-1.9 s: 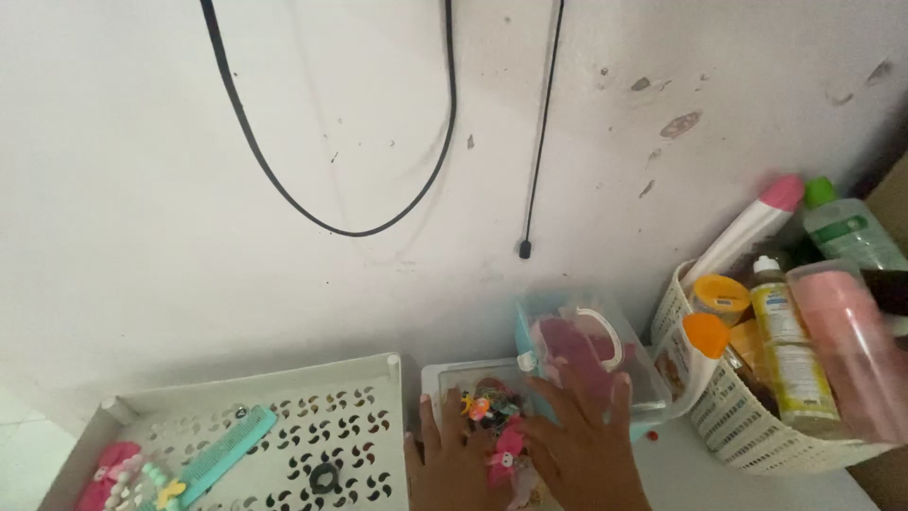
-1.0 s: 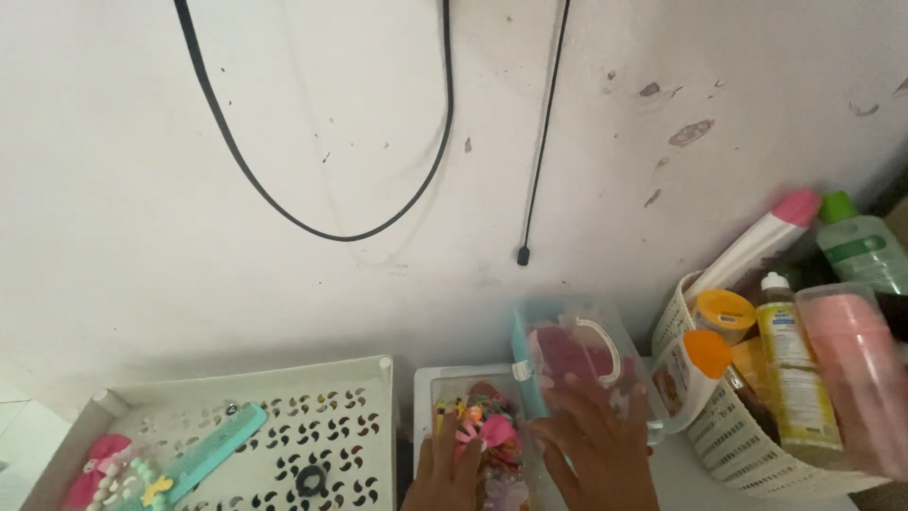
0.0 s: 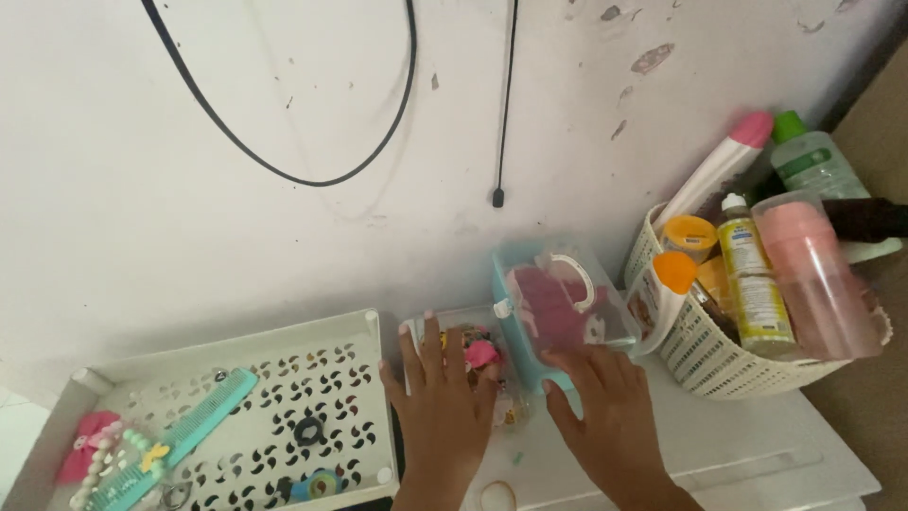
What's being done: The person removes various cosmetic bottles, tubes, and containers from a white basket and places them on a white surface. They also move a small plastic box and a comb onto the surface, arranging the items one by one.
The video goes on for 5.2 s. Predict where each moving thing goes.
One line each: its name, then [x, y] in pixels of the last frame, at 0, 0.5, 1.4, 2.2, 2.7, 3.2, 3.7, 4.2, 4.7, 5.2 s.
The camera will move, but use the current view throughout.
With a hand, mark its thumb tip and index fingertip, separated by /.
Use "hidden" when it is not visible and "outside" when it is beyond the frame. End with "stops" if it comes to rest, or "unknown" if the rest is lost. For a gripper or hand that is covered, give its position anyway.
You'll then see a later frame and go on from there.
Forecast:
pastel bead necklace and pink bow: [108, 454] [108, 454] [108, 454] [108, 454] [108, 454] [108, 454] [93, 470] [114, 449] [134, 455] [157, 361]
left hand: [492, 371]/[456, 327] [478, 377]/[462, 332] [473, 376]/[449, 331] [459, 381]/[439, 340] [380, 381]/[337, 339] [234, 421]/[182, 390] [165, 440]/[119, 413] [134, 445]/[120, 435] [123, 449]/[124, 426] [181, 366]/[177, 334]
right hand: [549, 385]/[550, 357] [529, 450]/[529, 415] [540, 392]/[549, 401] [488, 356]/[488, 350] [387, 376]/[390, 334] [286, 396]/[296, 345] [292, 387]/[307, 343] [299, 387]/[313, 350] [320, 396]/[328, 359] [372, 383]/[364, 358]

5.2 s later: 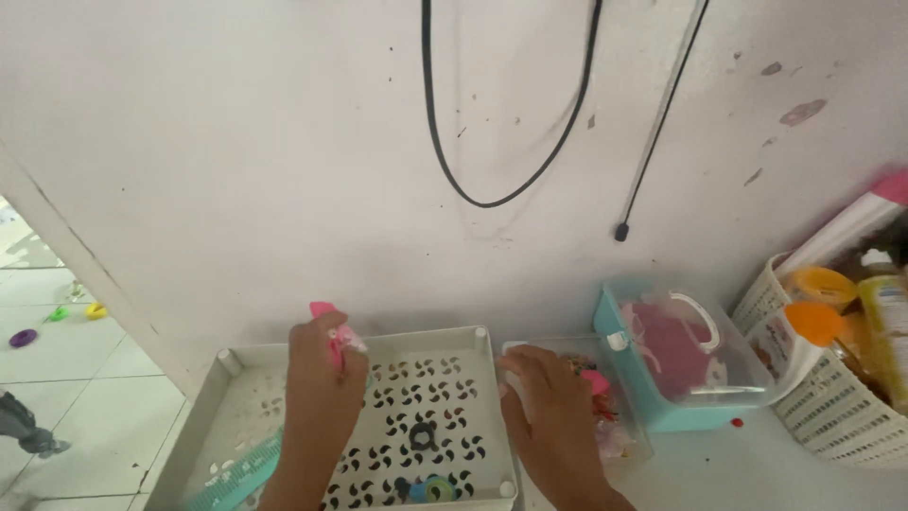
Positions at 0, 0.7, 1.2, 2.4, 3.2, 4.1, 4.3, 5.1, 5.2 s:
clear plastic box of hair accessories: [596, 403] [596, 403] [596, 403] [579, 402] [550, 376] [583, 401] [578, 401] [590, 411] [590, 410]
clear lid with red oval label: hidden hidden hidden hidden [588, 397] [603, 381] [597, 382] stops
pastel bead necklace and pink bow: [338, 338] [586, 339] [596, 387] [577, 396] [544, 368] [567, 385] hidden hidden hidden
left hand: [349, 347]/[343, 318] [588, 349]/[584, 316] [598, 405]/[551, 356] [533, 400]/[519, 368] [498, 382]/[482, 344] [557, 406]/[560, 404] [541, 386]/[534, 371] [563, 394]/[537, 362] [564, 391]/[540, 364]
right hand: [510, 389]/[502, 365] [617, 368]/[610, 354] [617, 400]/[623, 399] [641, 447]/[635, 388] [567, 452]/[596, 377] [589, 441]/[606, 376] [574, 447]/[597, 385] [565, 459]/[587, 406] [570, 465]/[591, 412]

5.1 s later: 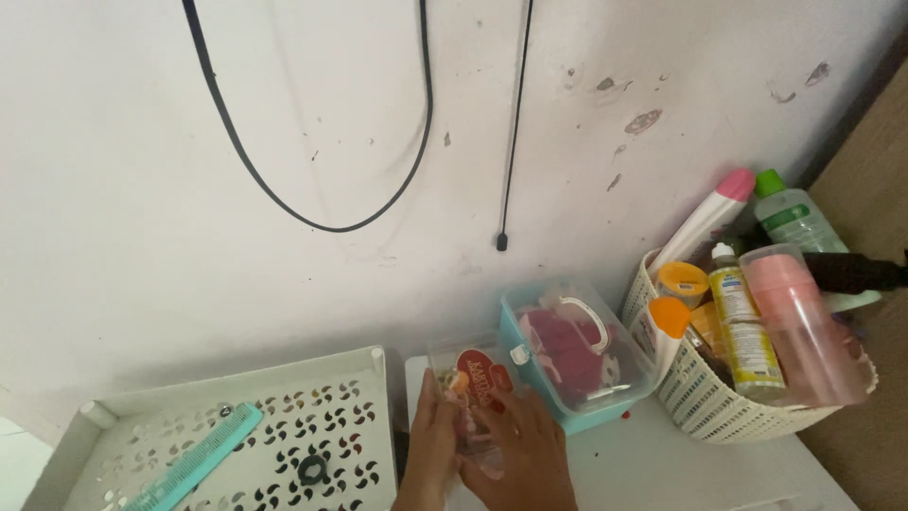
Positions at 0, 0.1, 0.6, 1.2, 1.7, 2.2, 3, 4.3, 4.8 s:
clear plastic box of hair accessories: [468, 412] [469, 411] [472, 408] [480, 408] [492, 408] [461, 381] [318, 417] outside [85, 510]
clear lid with red oval label: [480, 386] [480, 387] [483, 390] [489, 392] [498, 392] [463, 362] [324, 388] [92, 489] [95, 462]
turquoise comb: [194, 460] [194, 460] [194, 460] [194, 460] [194, 460] [194, 460] [194, 460] [143, 482] [171, 493]
left hand: [448, 398]/[428, 369] [450, 394]/[432, 369] [455, 400]/[431, 369] [450, 397]/[433, 377] [465, 406]/[474, 390] [416, 376]/[401, 351] [275, 371]/[313, 360] [54, 483]/[36, 437] [147, 507]/[133, 447]
right hand: [458, 462]/[475, 406] [462, 467]/[479, 411] [486, 431]/[494, 407] [519, 423]/[514, 384] [521, 420]/[541, 386] [508, 403]/[511, 359] [347, 387]/[375, 382] [208, 468]/[198, 453] [244, 458]/[247, 443]

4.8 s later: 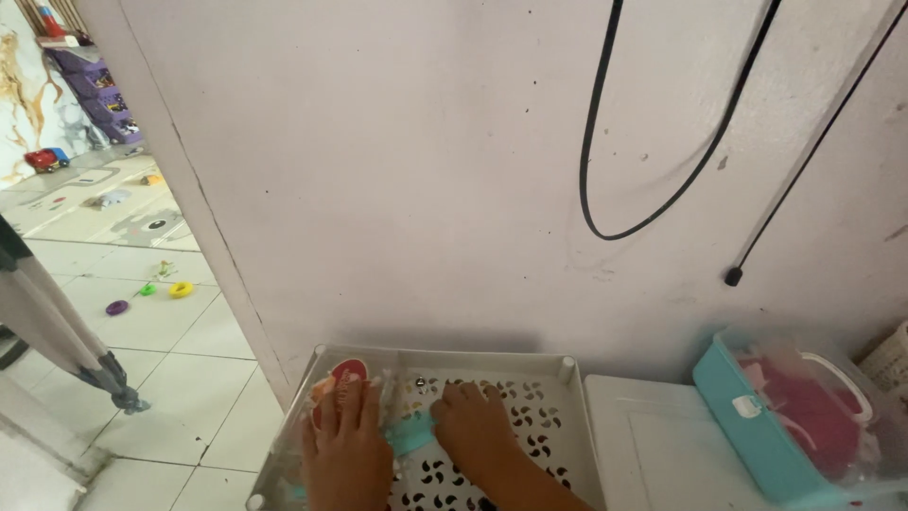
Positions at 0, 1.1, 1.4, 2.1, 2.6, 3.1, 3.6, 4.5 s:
clear plastic box of hair accessories: [340, 423] [324, 408] stops
clear lid with red oval label: [345, 386] [324, 381] [326, 380] [312, 393] stops
teal storage box with white handle: [802, 414] [802, 414] [802, 414] [802, 414] [802, 414] [786, 432] [795, 434] [740, 409]
turquoise comb: [409, 433] [466, 394] [463, 397] [540, 423] [539, 412] [553, 404] [548, 424] [548, 424]
left hand: [372, 438]/[372, 384] [361, 427]/[350, 380] [360, 420]/[346, 384] [550, 442]/[531, 393] [545, 456]/[539, 413] [652, 419]/[622, 360] [843, 459]/[772, 395] [756, 412]/[697, 353]
right hand: [439, 425]/[441, 412] [523, 414]/[530, 389] [523, 418]/[530, 393] [569, 475]/[571, 429] [542, 487]/[550, 431] [804, 405]/[830, 361] [846, 401]/[855, 402] [835, 405]/[832, 370]

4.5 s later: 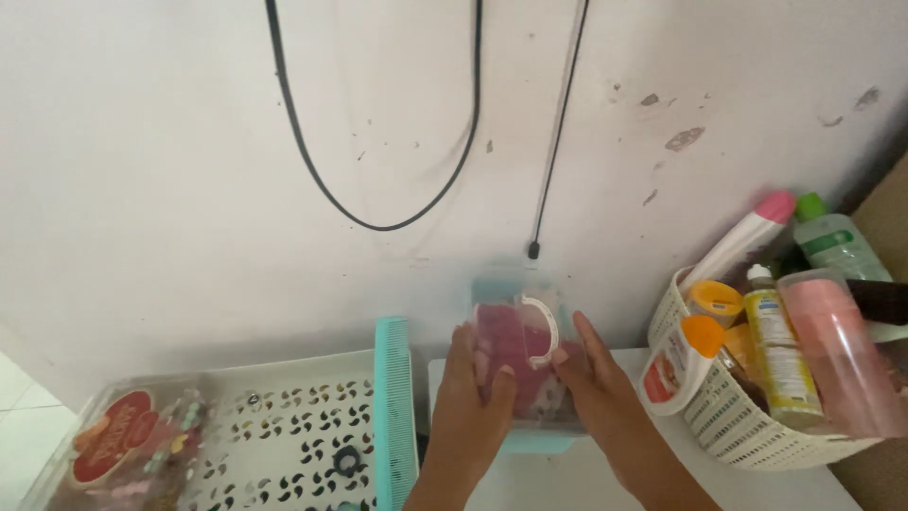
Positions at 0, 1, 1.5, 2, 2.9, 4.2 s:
teal storage box with white handle: [522, 362] [207, 454] [200, 444] [225, 409] stops
white bottle with orange cap: [681, 365] [681, 365] [681, 365] [681, 365] [681, 365] [598, 363]
pink bottle with clear cap: [841, 353] [841, 353] [841, 353] [841, 353] [841, 353] [882, 326]
left hand: [503, 368]/[466, 321] [114, 472]/[110, 439] [135, 459]/[87, 433] [228, 419]/[192, 381] [618, 370]/[578, 308] [608, 363]/[587, 326]
right hand: [559, 349]/[576, 313] [197, 459]/[250, 396] [187, 462]/[229, 402] [262, 433]/[280, 380] [696, 341]/[704, 295] [826, 353]/[850, 288]

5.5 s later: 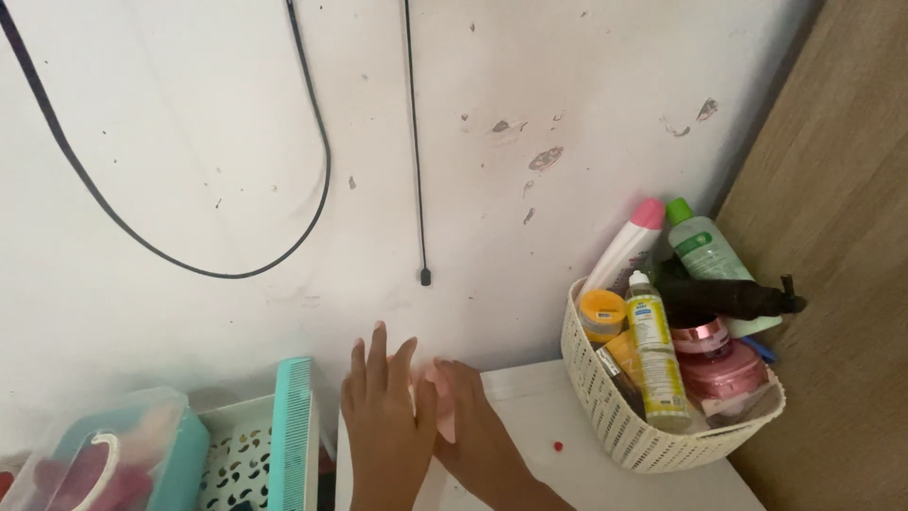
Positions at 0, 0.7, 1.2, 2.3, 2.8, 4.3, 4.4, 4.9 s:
yellow bottle with white cap: [655, 351] [655, 351] [655, 351] [503, 374] [509, 375] [519, 368] [519, 368] hidden
dark pump bottle: [719, 298] [719, 298] [719, 298] [719, 298] [736, 297] [542, 393] [542, 393] hidden
left hand: [421, 380]/[414, 345] [491, 349]/[482, 319] [655, 384]/[643, 346] [522, 378]/[503, 352] [531, 369]/[491, 331] [516, 388]/[511, 337] [519, 388]/[511, 337] [580, 356]/[559, 309]
right hand: [413, 426]/[435, 364] [599, 342]/[608, 301] [661, 360]/[690, 304] [742, 349]/[794, 347] [738, 304]/[787, 289] [537, 401]/[546, 363] [538, 404]/[549, 362] [718, 275]/[744, 238]

